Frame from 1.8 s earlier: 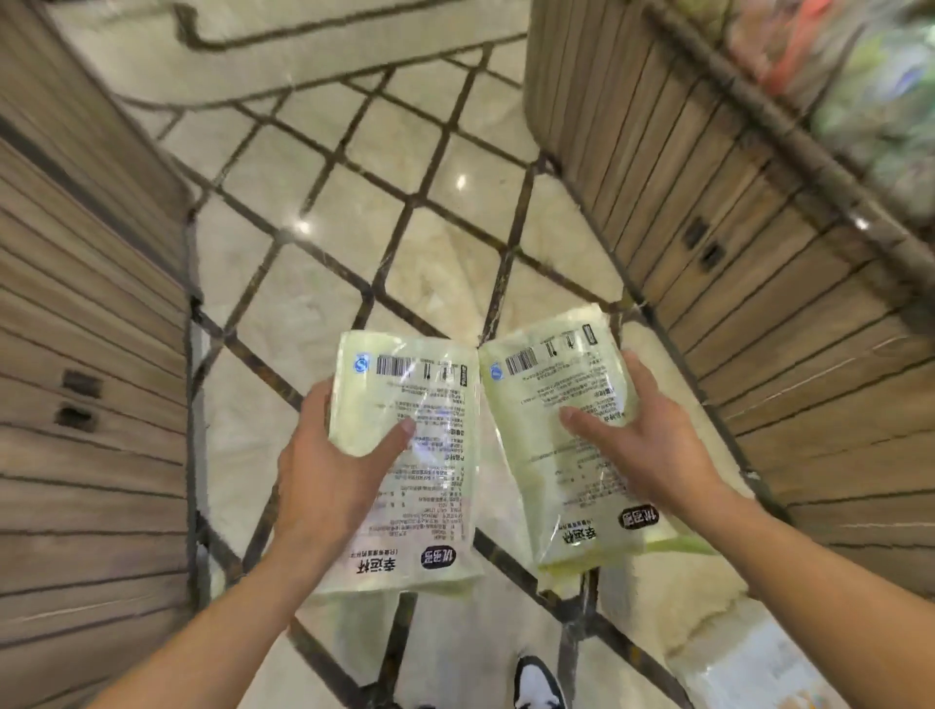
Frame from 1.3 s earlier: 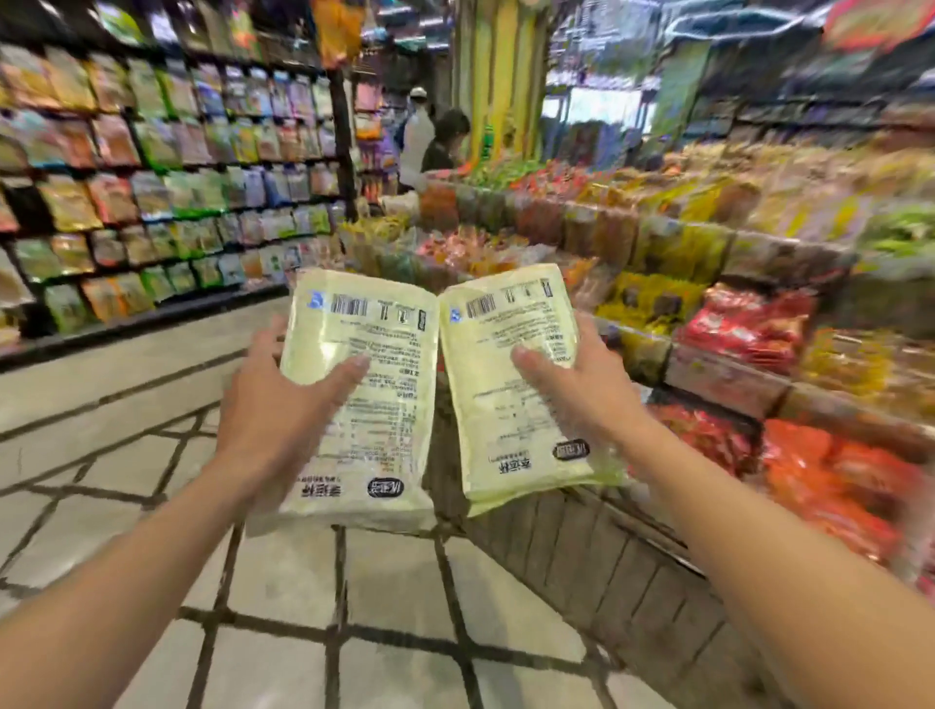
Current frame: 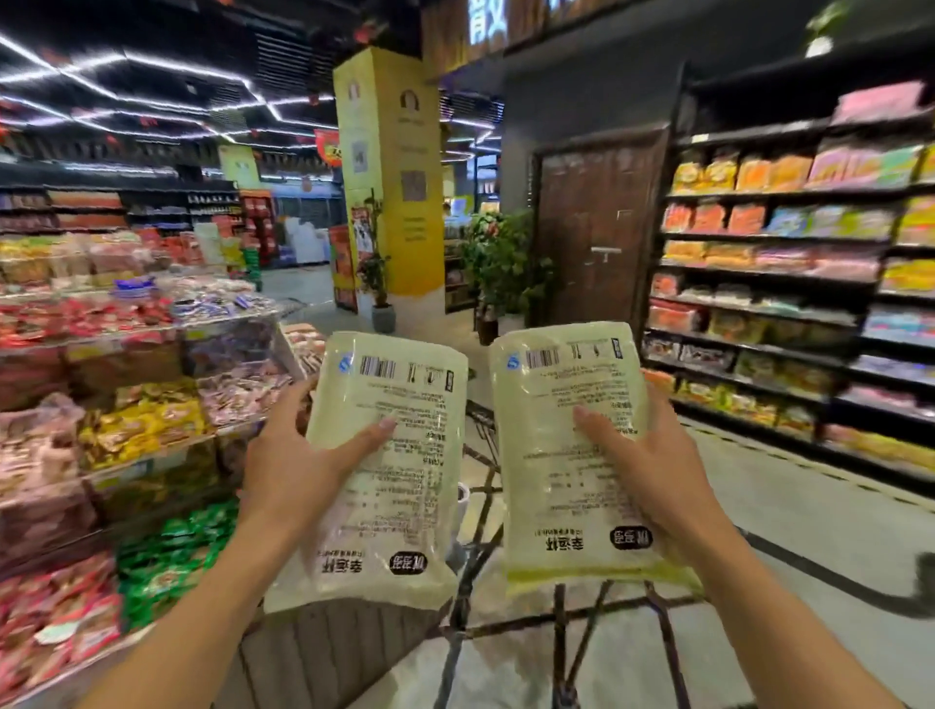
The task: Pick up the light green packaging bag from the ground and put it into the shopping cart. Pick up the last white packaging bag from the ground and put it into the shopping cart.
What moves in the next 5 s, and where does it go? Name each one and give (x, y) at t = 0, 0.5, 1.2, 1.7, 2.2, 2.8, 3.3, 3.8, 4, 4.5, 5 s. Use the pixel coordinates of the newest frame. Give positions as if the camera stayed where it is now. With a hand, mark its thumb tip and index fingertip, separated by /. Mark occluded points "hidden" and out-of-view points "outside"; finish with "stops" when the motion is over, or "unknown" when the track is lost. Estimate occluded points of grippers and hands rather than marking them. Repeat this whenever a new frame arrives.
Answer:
light green packaging bag: (380, 468) (558, 371) (644, 341) (602, 352) (557, 379) (556, 466) (560, 458) (562, 462) (562, 462) hidden hidden
light green packaging bag: (580, 453) (692, 372) (733, 334) (661, 333) (597, 359) (584, 433) (583, 436) (587, 440) (587, 440) hidden hidden
left hand: (393, 423)/(330, 378) (570, 347)/(526, 324) (651, 324)/(616, 312) (603, 334)/(572, 331) (556, 363)/(531, 367) (555, 444)/(536, 451) (555, 438)/(532, 439) (542, 396)/(517, 391) (538, 392)/(513, 388) (590, 461)/(569, 481) (465, 611)/(425, 668)
right hand: (580, 406)/(607, 377) (697, 344)/(714, 336) (730, 321)/(739, 314) (654, 329)/(655, 324) (593, 358)/(593, 350) (576, 421)/(574, 417) (571, 421)/(567, 417) (542, 388)/(523, 382) (533, 380)/(510, 372) (542, 397)/(494, 395) (407, 486)/(352, 486)

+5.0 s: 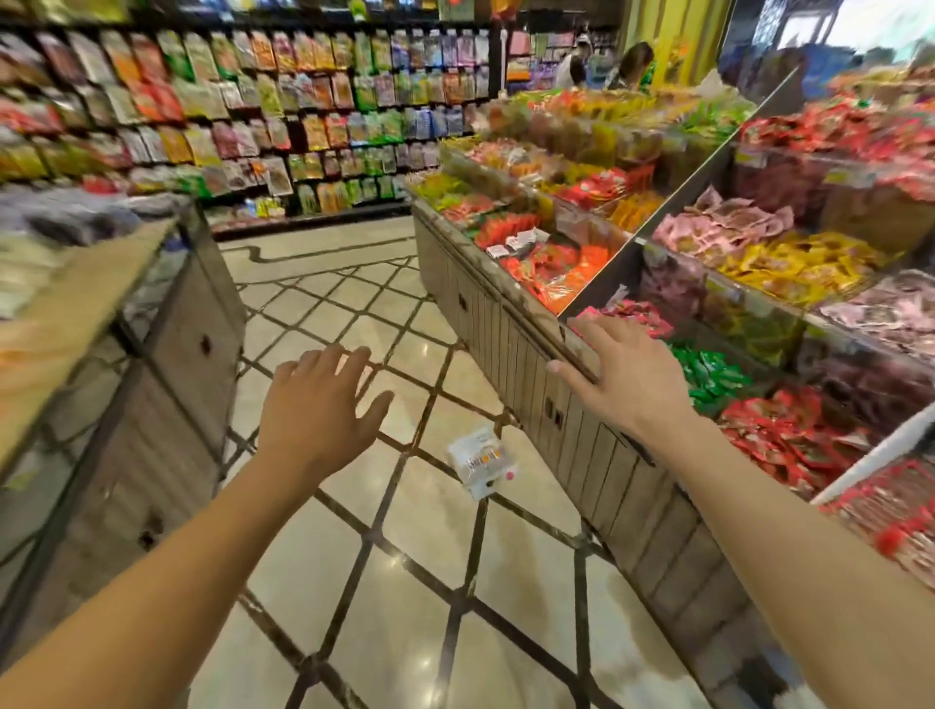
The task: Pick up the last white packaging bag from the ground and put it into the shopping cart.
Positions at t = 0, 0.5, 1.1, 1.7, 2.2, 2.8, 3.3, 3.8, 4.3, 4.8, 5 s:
white packaging bag with orange logo: (481, 462) (481, 462) (481, 462) (481, 462) (479, 458) (470, 437) (465, 336) (486, 181) (578, 152) (743, 264) (832, 359)
left hand: (391, 391)/(363, 356) (414, 287)/(400, 275) (443, 302)/(438, 297) (467, 415)/(459, 409) (466, 448)/(443, 443) (465, 423)/(445, 427) (459, 328)/(438, 323) (477, 179)/(459, 166) (561, 133)/(559, 113) (686, 189)/(728, 163) (747, 240)/(824, 200)
right hand: (552, 362)/(574, 332) (507, 259)/(519, 246) (477, 287)/(485, 285) (484, 407)/(490, 402) (481, 438)/(495, 428) (474, 419)/(486, 418) (477, 324)/(486, 320) (504, 170)/(523, 163) (597, 125)/(635, 117) (729, 191)/(805, 198) (804, 265)/outside

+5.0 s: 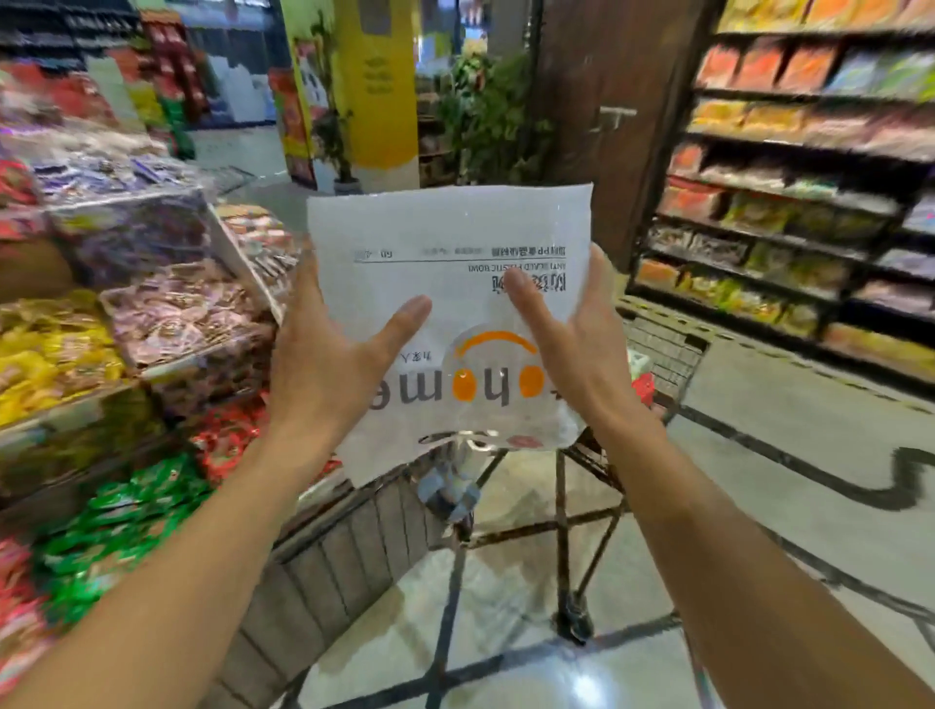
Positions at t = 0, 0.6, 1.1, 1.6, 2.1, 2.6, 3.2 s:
white packaging bag with orange logo: (450, 325) (795, 325) (817, 291) (761, 274) (695, 302) (627, 338) (610, 351)
left hand: (424, 294)/(347, 241) (823, 291)/(741, 267) (825, 256)/(783, 243) (767, 245)/(730, 232) (692, 277)/(651, 280) (613, 321)/(580, 335) (595, 347)/(566, 355)
right hand: (513, 270)/(558, 240) (896, 286)/outside (879, 250)/(909, 252) (802, 240)/(815, 240) (700, 275)/(697, 270) (620, 305)/(612, 310) (604, 319)/(598, 319)

